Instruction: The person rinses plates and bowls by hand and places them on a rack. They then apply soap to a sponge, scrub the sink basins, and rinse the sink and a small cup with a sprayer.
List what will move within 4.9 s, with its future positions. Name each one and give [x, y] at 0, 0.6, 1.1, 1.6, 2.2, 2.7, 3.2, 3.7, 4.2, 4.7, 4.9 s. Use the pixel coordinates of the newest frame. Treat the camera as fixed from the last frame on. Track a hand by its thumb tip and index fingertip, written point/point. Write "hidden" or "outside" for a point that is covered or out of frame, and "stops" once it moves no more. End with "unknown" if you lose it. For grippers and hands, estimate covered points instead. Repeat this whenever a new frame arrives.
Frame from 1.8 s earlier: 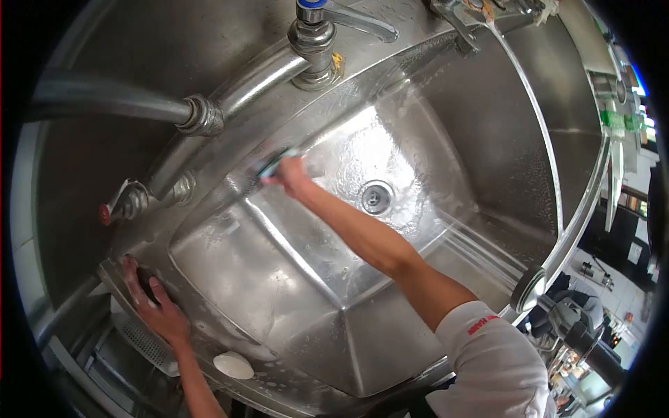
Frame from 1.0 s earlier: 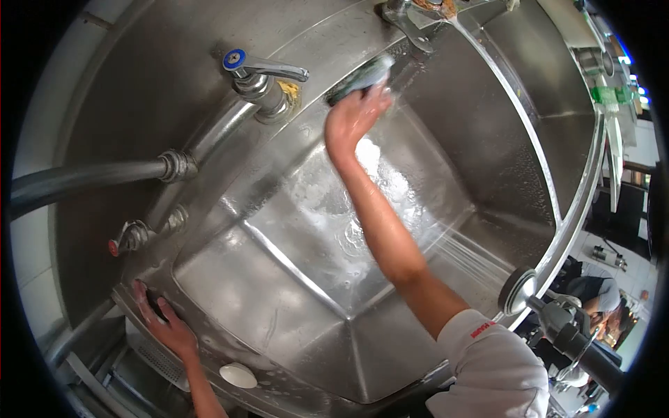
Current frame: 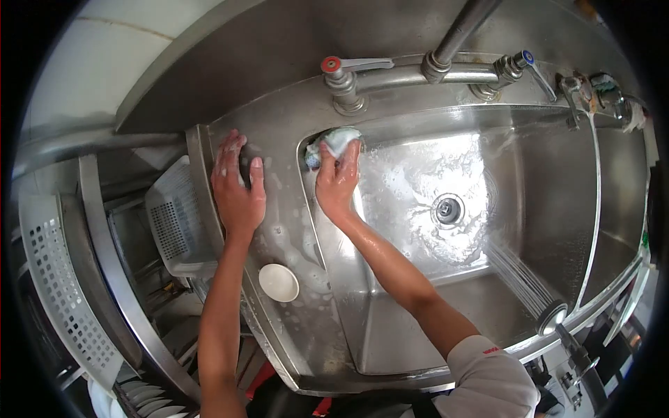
blue and green sponge: [332, 145] [483, 248] [523, 268] hidden hidden [525, 353] outside outside [493, 408] [597, 343] [582, 368]
small white cup: [278, 282] [278, 282] [278, 282] [278, 282] [278, 282] [278, 281] [413, 255] [383, 323] [331, 344] [298, 295] [289, 295]
metal sprayer with flexible hose: [567, 340] [567, 340] [567, 340] [567, 340] [567, 340] [567, 340] [541, 395] outside [608, 296] [621, 306] [613, 321]
left hand: [252, 160]/[244, 140] [320, 183]/[314, 160] [532, 246]/[538, 250] [551, 283]/[551, 261] [529, 309]/[530, 282] [271, 302]/[235, 303] [456, 287]/[449, 281] [373, 352]/[375, 339] [326, 369]/[319, 357] [290, 330]/[286, 313] [275, 335]/[271, 316]
right hand: [331, 146]/[343, 138] [485, 239]/[479, 239] [534, 256]/[524, 250] [554, 269]/[542, 259] [535, 265]/[515, 260] [536, 350]/[549, 322] outside/[556, 407] outside outside/[594, 376] unknown

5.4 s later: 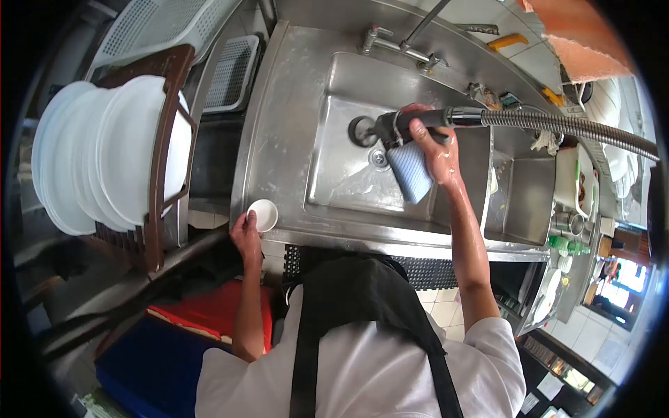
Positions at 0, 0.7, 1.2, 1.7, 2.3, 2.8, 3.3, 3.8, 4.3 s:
blue and green sponge: [410, 172] [368, 227] [423, 240] [392, 213] [426, 240] [498, 250] [514, 201] [507, 235] [477, 221]
small white cup: [262, 215] [249, 261] [252, 233] [257, 213] [259, 214] [259, 213] [268, 208] stops
metal sprayer with flexible hose: [391, 127] [345, 179] [407, 206] [375, 179] [412, 213] [496, 223] [526, 164] [509, 199] [480, 170]
left hand: [251, 211]/[253, 209] [237, 263]/[242, 259] [244, 231]/[250, 229] [248, 209]/[253, 210] [251, 209]/[251, 211] [252, 208]/[252, 209] [262, 203]/[258, 204] stops
right hand: [411, 120]/[405, 113] [372, 179]/[362, 167] [419, 211]/[414, 199] [396, 183]/[386, 170] [422, 224]/[418, 209] [500, 219]/[503, 215] [522, 178]/[531, 170] [507, 204]/[511, 196] [495, 186]/[505, 178]

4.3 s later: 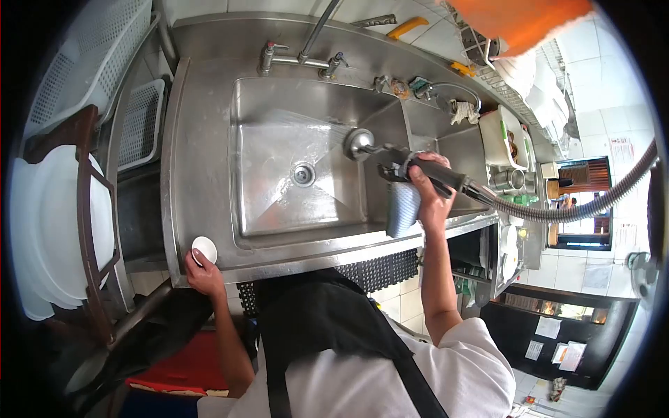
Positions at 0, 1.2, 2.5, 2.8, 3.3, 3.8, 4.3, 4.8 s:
blue and green sponge: [402, 209] [398, 246] [333, 199] [332, 200] [330, 200] [363, 211] [452, 210] [539, 155]
small white cup: [204, 251] hidden [271, 216] [321, 195] [310, 199] [290, 231] [342, 176] [330, 174]
metal sprayer with flexible hose: [393, 159] [372, 183] [374, 178] stops
left hand: [195, 251]/[190, 250] [343, 190]/[348, 183] [274, 216]/[272, 210] [329, 186]/[328, 182] [314, 199]/[313, 188] [279, 220]/[289, 216] [338, 180]/[335, 169] [317, 169]/[324, 172]
right hand: [411, 169]/[420, 158] [397, 207]/[401, 193] [327, 196]/[324, 197] [335, 193]/[321, 198] [321, 188]/[318, 184] [354, 200]/[349, 202] [447, 213]/[442, 206] [509, 159]/[506, 157]

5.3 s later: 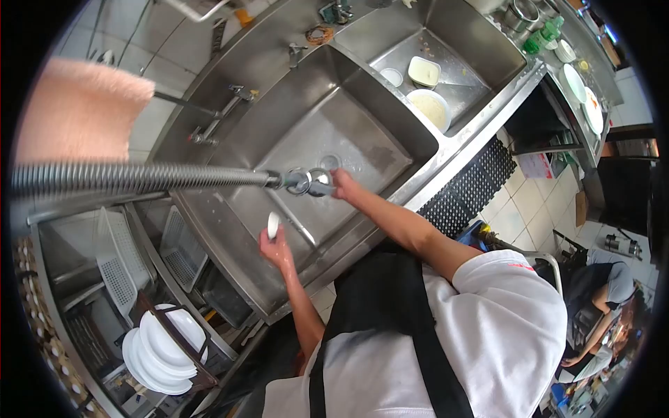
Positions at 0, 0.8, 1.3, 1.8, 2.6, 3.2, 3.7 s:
small white cup: [273, 226] [261, 295] [261, 286] [261, 282] [260, 280] [259, 277] [253, 279]
metal sprayer with flexible hose: [306, 182] [137, 385] [167, 245] [368, 191] [316, 222] [228, 332] [183, 318]
left hand: [280, 226]/[273, 227] [252, 298]/[251, 294] [252, 290]/[252, 286] [253, 286]/[251, 283] [252, 283]/[250, 281] [252, 279]/[250, 280] [244, 283]/[243, 278]
right hand: [332, 164]/[323, 169] [176, 271]/[180, 270] [153, 195]/[163, 183] [394, 206]/[393, 159] [308, 273]/[318, 230] [258, 308]/[260, 288] [185, 256]/[191, 252]

